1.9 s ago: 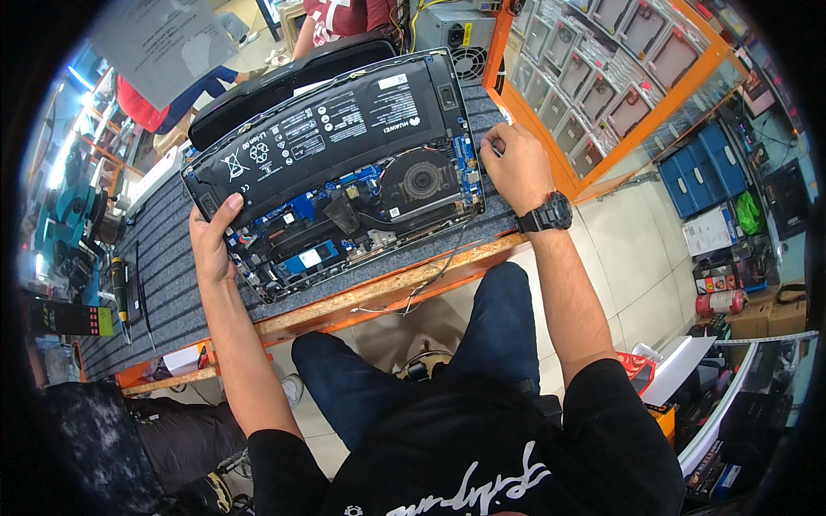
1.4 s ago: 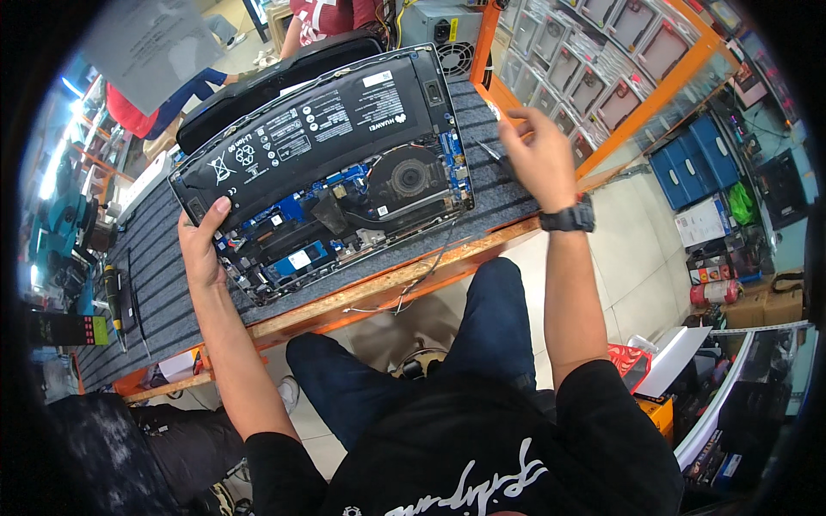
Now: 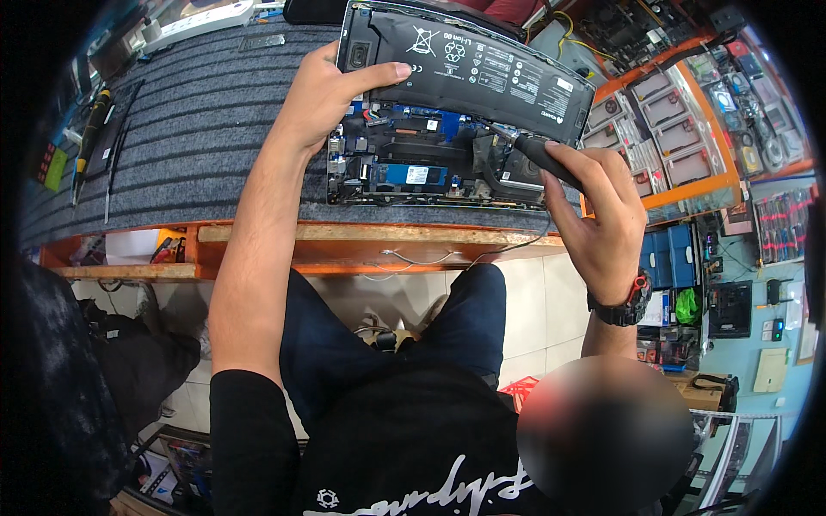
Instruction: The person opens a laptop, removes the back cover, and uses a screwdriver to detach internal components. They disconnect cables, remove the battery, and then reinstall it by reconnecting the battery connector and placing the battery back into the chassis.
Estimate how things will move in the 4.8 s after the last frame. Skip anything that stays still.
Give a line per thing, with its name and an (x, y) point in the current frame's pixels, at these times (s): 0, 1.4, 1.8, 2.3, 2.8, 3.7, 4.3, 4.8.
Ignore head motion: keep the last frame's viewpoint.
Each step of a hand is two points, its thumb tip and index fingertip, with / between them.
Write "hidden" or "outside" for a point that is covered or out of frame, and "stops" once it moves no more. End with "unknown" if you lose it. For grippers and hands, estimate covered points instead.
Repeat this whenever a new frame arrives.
laptop with back cover removed: (458, 114) (447, 111) (441, 112) (447, 111) (447, 111) (447, 112) (440, 111) (455, 113)
gray-handled precision screwdriver: (545, 157) (543, 141) (536, 138) (538, 136) (539, 136) (538, 139) (549, 140) (476, 213)
left hand: (407, 75)/(396, 66) (407, 76)/(400, 65) (407, 77)/(399, 65) (408, 78)/(399, 67) (408, 78)/(397, 66) (406, 78)/(397, 68) (403, 77)/(392, 67) (289, 30)/(311, 34)
right hand: (553, 179)/(556, 150) (548, 156)/(574, 135) (546, 155)/(567, 135) (543, 147)/(575, 137) (555, 154)/(568, 127) (556, 156)/(564, 136) (571, 161)/(576, 129) (501, 236)/(497, 207)

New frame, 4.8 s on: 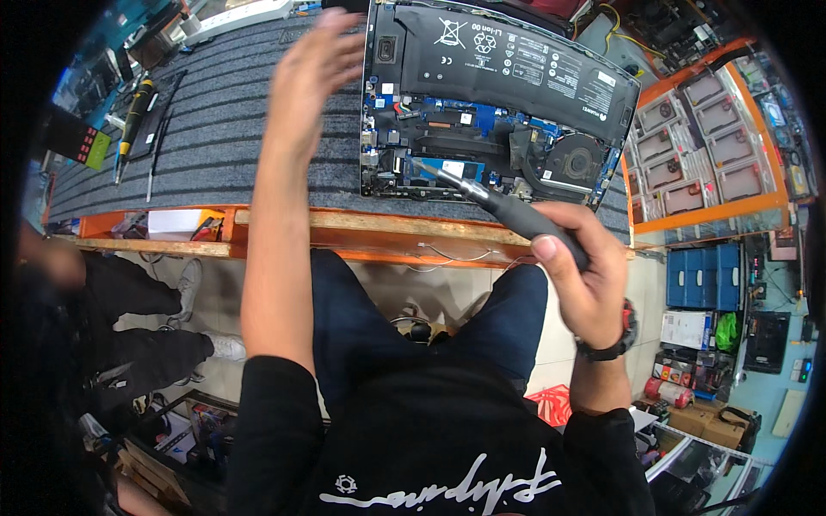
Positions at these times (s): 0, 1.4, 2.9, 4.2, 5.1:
gray-handled precision screwdriver: (514, 214) (251, 129) stops
left hand: (322, 23)/(348, 26) (375, 120)/(358, 83) (408, 129)/(393, 81) stops
right hand: (535, 241)/(533, 210) (437, 123)/(435, 108) (453, 127)/(438, 111) (451, 136)/(443, 116) (450, 133)/(442, 114)

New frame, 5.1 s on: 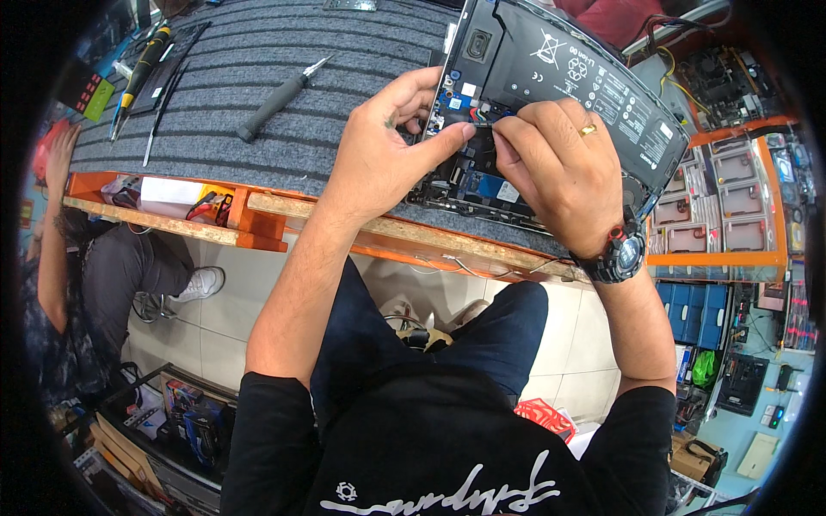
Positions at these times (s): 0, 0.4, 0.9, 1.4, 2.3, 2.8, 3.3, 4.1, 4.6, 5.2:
left hand: (468, 136)/(458, 78) (466, 134)/(458, 77) (468, 134)/(459, 80) (468, 133)/(459, 80) (472, 129)/(460, 85) (477, 126)/(461, 85) (483, 126)/(462, 84) (485, 126)/(460, 81) (465, 126)/(453, 88) (468, 128)/(455, 86)
right hand: (509, 150)/(509, 129) (515, 153)/(507, 129) (515, 152)/(506, 129) (513, 153)/(504, 129) (513, 163)/(501, 126) (537, 164)/(523, 116) (580, 62)/(584, 28) (592, 70)/(583, 26) (597, 75)/(584, 27) unknown

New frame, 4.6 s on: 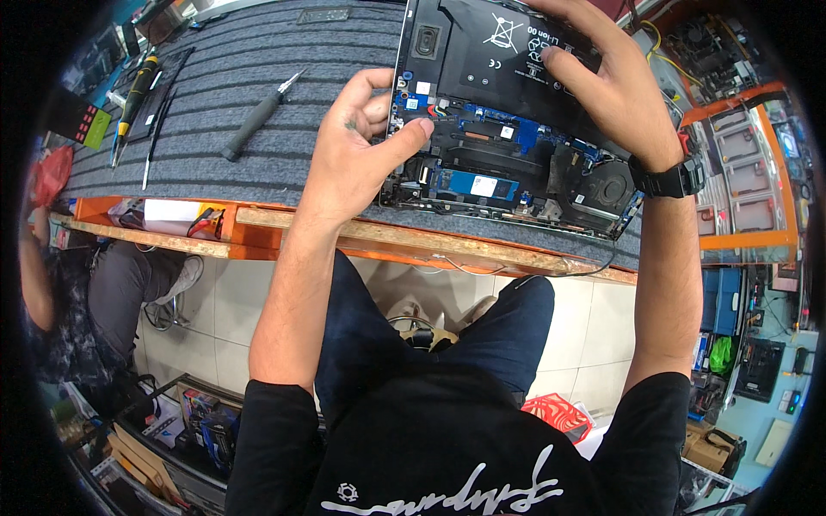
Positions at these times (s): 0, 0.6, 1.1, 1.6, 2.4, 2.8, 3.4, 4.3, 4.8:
laptop with back cover removed: (523, 120) (525, 121) (527, 120) (527, 121) (533, 116) (530, 115) (532, 118) (536, 126) (560, 135)
left hand: (432, 124)/(419, 87) (435, 125)/(421, 85) (452, 119)/(425, 83) (440, 117)/(419, 84) (430, 65)/(430, 43) (431, 66)/(429, 52) (425, 45)/(428, 43) outside (583, 31)/(557, 21)

